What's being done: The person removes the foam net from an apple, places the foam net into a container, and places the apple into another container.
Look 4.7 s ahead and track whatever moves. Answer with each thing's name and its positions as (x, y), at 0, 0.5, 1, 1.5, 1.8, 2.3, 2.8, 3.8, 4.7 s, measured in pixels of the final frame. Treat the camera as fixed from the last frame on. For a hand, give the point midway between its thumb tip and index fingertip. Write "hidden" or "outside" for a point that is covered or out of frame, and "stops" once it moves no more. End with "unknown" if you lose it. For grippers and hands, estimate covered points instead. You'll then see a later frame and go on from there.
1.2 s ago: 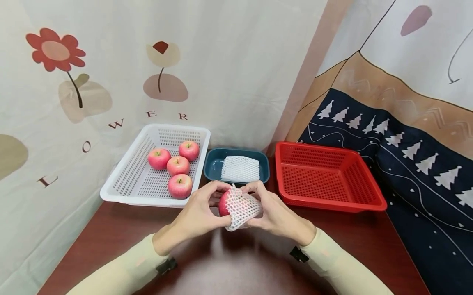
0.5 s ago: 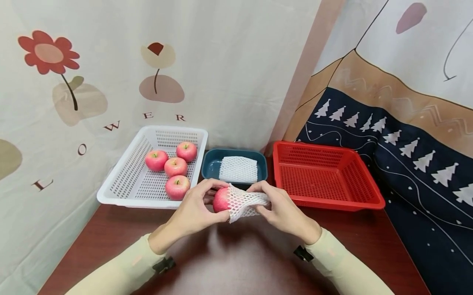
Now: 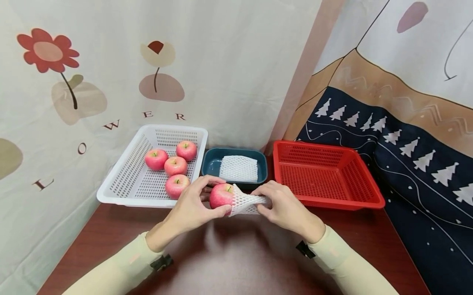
red apple: (222, 197) (220, 195) (219, 193) (217, 195) (218, 195) (217, 196) (217, 195) (214, 193) (207, 182)
white foam net: (246, 202) (255, 186) (249, 154) (237, 142) (232, 153) (230, 162) (231, 166) (231, 164) (233, 163)
left hand: (220, 195) (215, 192) (214, 191) (212, 192) (213, 192) (213, 192) (212, 193) (211, 192) (205, 180)
right hand: (247, 202) (256, 184) (250, 155) (239, 143) (233, 153) (228, 169) (222, 172) (223, 176) (227, 174)

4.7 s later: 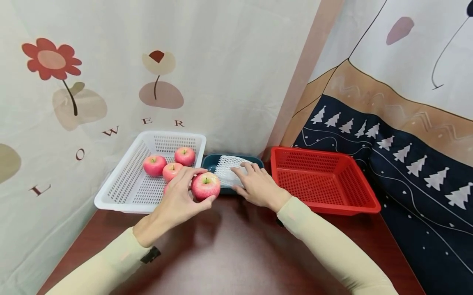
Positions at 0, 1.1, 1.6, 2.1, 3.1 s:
red apple: (206, 187) (182, 172) (171, 168) (164, 168) (155, 176)
left hand: (203, 185) (179, 170) (168, 166) (162, 167) (153, 174)
right hand: (225, 179) (240, 177) (254, 175) (263, 173) (279, 172)

